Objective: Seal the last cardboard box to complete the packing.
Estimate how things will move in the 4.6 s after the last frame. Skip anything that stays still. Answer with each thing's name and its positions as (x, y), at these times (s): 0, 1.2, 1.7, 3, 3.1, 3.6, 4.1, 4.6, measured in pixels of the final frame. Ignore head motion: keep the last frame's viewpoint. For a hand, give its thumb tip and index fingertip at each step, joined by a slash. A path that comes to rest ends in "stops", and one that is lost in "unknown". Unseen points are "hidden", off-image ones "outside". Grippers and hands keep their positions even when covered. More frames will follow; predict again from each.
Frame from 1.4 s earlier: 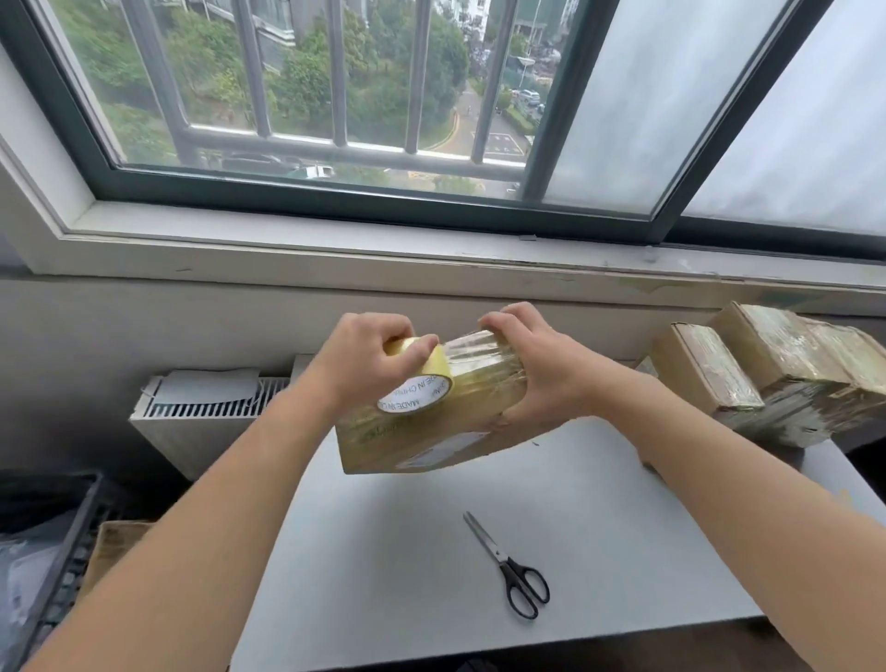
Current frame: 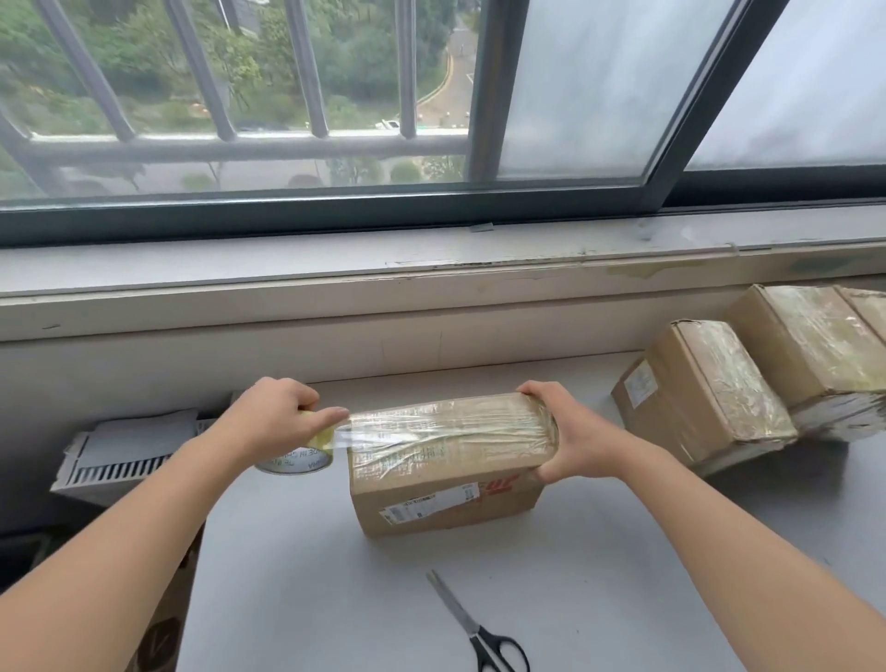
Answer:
taped cardboard box with red print: (450, 461) (439, 463) (428, 465) (412, 460) (420, 462) (446, 461) (457, 479) (369, 446)
roll of yellowish clear packing tape: (296, 450) (301, 452) (320, 455) (262, 424) (273, 431) (324, 464) (338, 464) (220, 410)
left hand: (345, 404)/(292, 424) (333, 413)/(287, 434) (332, 422)/(296, 451) (298, 392)/(240, 412) (310, 402)/(255, 421) (356, 423)/(314, 449) (366, 425)/(329, 456) (262, 351)/(207, 390)
right hand: (531, 477)/(517, 393) (520, 483)/(508, 401) (414, 497)/(468, 378) (452, 462)/(458, 362) (466, 467)/(468, 365) (494, 475)/(491, 368) (389, 534)/(365, 412) (398, 477)/(394, 335)

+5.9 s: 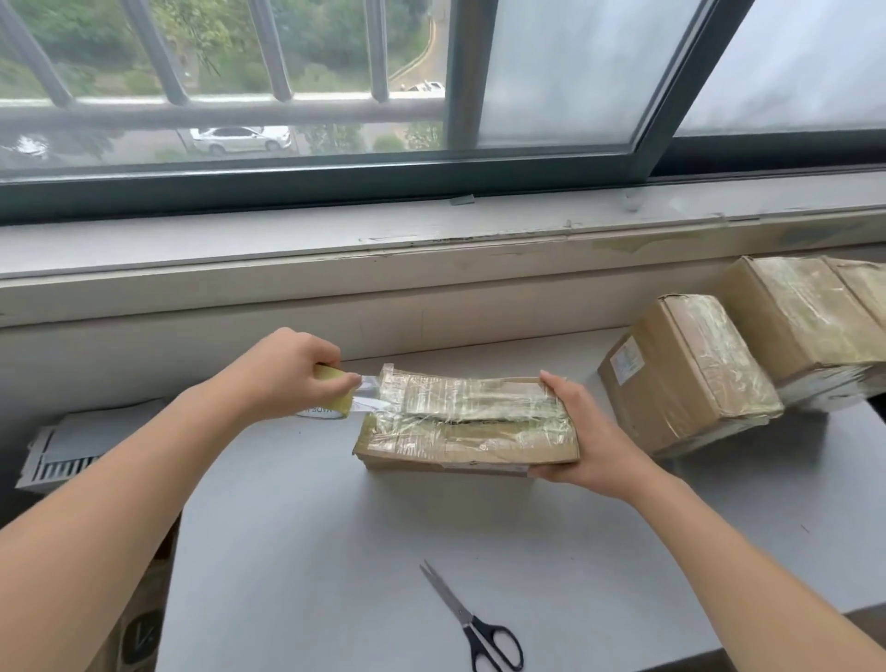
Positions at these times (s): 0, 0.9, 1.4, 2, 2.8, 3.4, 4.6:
taped cardboard box with red print: (467, 423) (468, 421) (467, 420) (466, 418) (459, 418) (467, 421) (351, 406)
roll of yellowish clear packing tape: (323, 396) (325, 405) (330, 373) (334, 391) (337, 400) (340, 403) (310, 357)
left hand: (355, 375)/(309, 385) (367, 382)/(318, 390) (360, 360)/(313, 366) (365, 370)/(328, 381) (370, 377)/(332, 385) (374, 379)/(337, 384) (363, 303)/(295, 322)
right hand: (531, 477)/(541, 371) (528, 479)/(556, 364) (528, 477)/(547, 366) (527, 478)/(546, 368) (531, 457)/(553, 357) (393, 469)/(418, 386) (384, 454)/(412, 323)

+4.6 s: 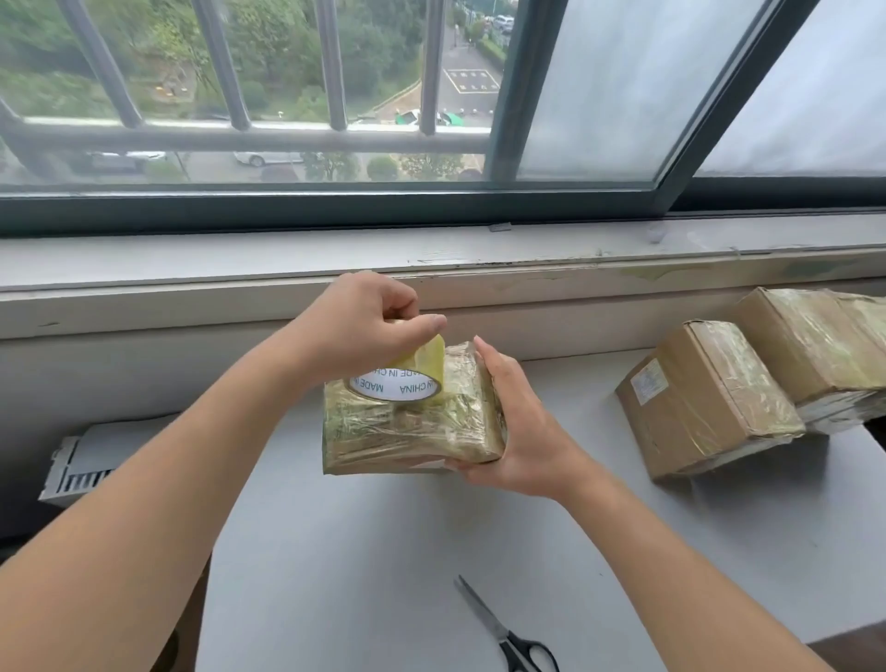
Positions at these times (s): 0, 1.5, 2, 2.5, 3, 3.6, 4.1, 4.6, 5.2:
taped cardboard box with red print: (415, 418) (437, 413) (431, 411) (439, 417) (426, 431) (486, 423) (526, 421) (528, 420) (528, 430)
roll of yellowish clear packing tape: (396, 371) (376, 359) (369, 359) (373, 372) (347, 385) (346, 416) (419, 403) (421, 399) (425, 413)
left hand: (443, 322)/(386, 338) (422, 310)/(377, 329) (419, 315)/(373, 330) (424, 319)/(374, 339) (400, 332)/(341, 349) (402, 381)/(344, 391) (468, 372)/(413, 375) (470, 361)/(414, 367) (470, 369)/(417, 382)
right hand: (447, 465)/(473, 341) (468, 474)/(496, 351) (468, 472)/(472, 357) (477, 478)/(493, 353) (469, 490)/(468, 372) (525, 480)/(538, 371) (560, 463)/(585, 360) (467, 432)/(506, 343) (530, 382)/(559, 340)

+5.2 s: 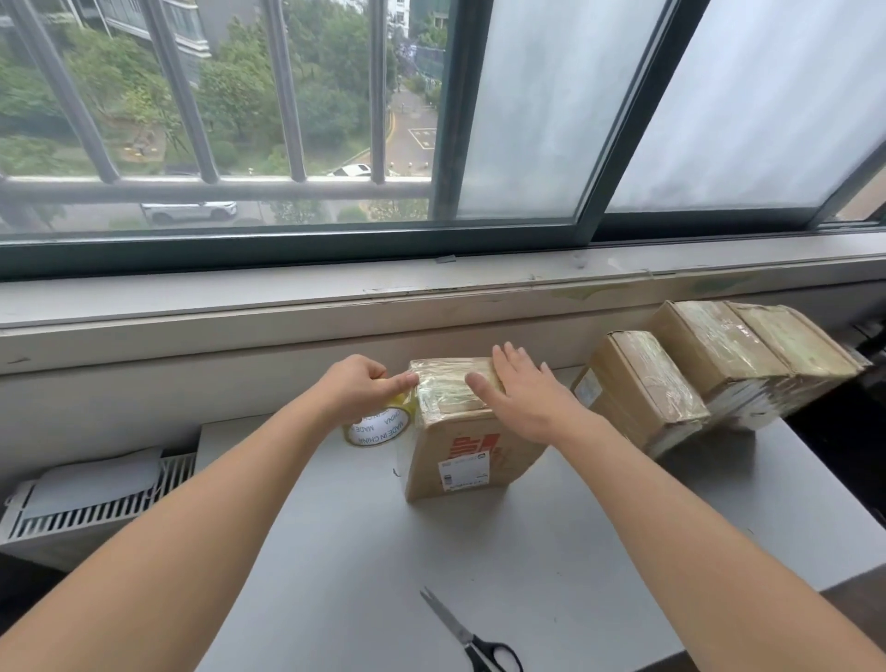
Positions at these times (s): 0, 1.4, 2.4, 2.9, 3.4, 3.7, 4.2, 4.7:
taped cardboard box with red print: (471, 427) (460, 447) stops
roll of yellowish clear packing tape: (379, 420) (388, 453) (379, 458) (379, 453) (382, 465) (385, 464) (374, 458) (350, 482)
black-handled scissors: (471, 641) (469, 647) (471, 524) (487, 552) (446, 498) (439, 486) (429, 480) (409, 485)
left hand: (419, 378)/(371, 392) (417, 390)/(374, 426) (409, 393)/(369, 434) (414, 389)/(370, 426) (414, 395)/(382, 437) (394, 415)/(376, 437) (384, 415)/(364, 434) (370, 437)/(342, 448)
right hand: (469, 383)/(498, 350) (497, 646)/(498, 622) (469, 532)/(484, 557) (483, 555)/(510, 571) (433, 491)/(462, 522) (426, 465)/(453, 503) (412, 469)/(454, 496) (389, 472)/(434, 498)

